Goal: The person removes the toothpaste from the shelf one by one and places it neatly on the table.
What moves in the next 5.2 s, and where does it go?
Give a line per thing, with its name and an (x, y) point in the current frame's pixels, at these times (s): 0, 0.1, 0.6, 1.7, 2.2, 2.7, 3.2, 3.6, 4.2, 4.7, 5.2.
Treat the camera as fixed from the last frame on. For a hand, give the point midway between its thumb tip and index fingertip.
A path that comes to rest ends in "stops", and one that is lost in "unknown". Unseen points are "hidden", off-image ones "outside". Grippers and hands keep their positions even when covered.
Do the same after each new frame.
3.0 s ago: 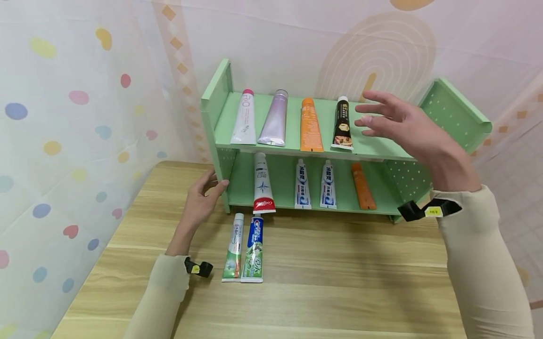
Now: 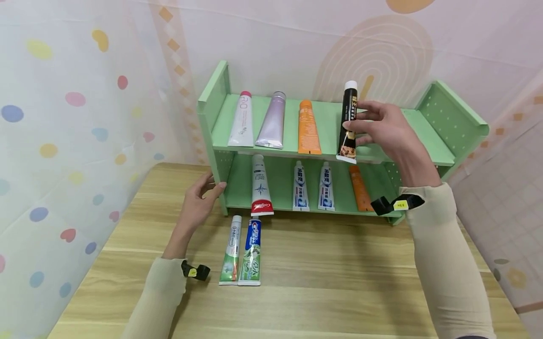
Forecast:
black toothpaste tube: (349, 123) (349, 124) (352, 130) (340, 174) (325, 192) (310, 208) (300, 217) (292, 225) (283, 239) (280, 248) (278, 249)
right hand: (336, 114) (336, 115) (340, 119) (330, 165) (315, 184) (299, 198) (288, 206) (279, 213) (270, 228) (267, 236) (265, 237)

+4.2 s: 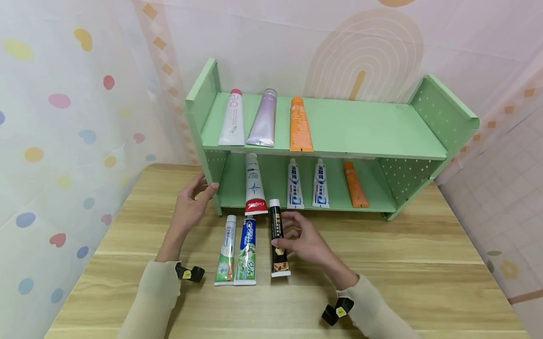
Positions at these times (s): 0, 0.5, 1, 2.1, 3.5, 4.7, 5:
black toothpaste tube: (277, 238) (275, 246) (273, 248) (268, 249) stops
right hand: (264, 227) (262, 235) (260, 237) (254, 238) (275, 211) (326, 157) (330, 137)

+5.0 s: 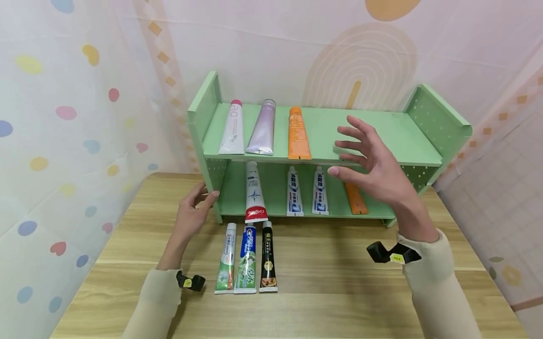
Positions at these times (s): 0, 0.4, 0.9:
right hand: (326, 144) (317, 128) (307, 122)

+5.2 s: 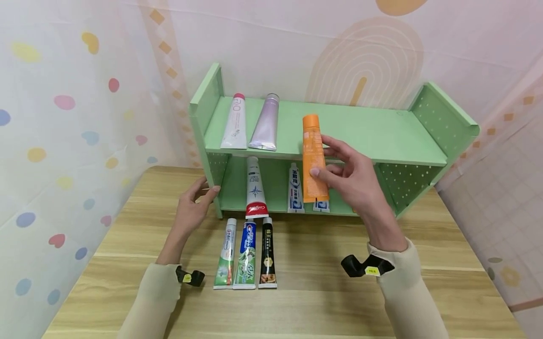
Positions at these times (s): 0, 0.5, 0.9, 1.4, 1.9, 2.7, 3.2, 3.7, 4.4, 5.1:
light orange toothpaste tube: (314, 159) (315, 181) (315, 196) (311, 208) (308, 218) (299, 241) (291, 250) stops
right hand: (302, 154) (305, 175) (303, 190) (299, 201) (298, 211) (287, 234) (281, 243) stops

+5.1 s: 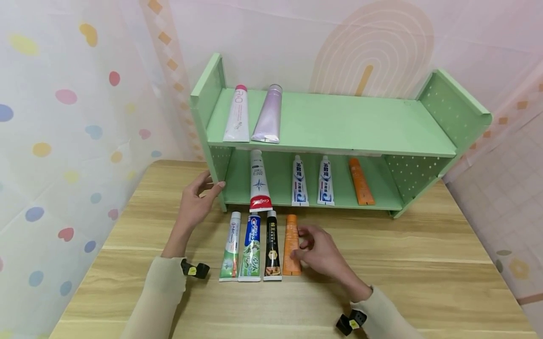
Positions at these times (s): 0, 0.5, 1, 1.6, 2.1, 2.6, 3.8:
right hand: (282, 239) (286, 221) (290, 208) (296, 189) (298, 169) (296, 142) (273, 106)

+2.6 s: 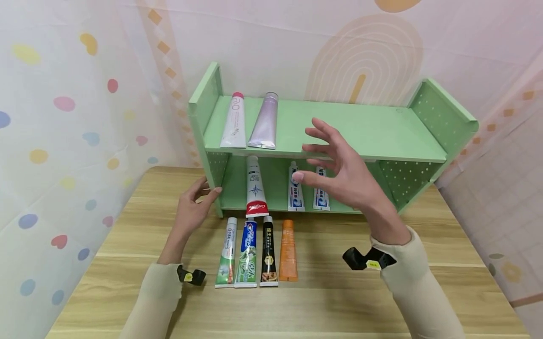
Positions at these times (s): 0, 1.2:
right hand: (291, 147) (269, 113)

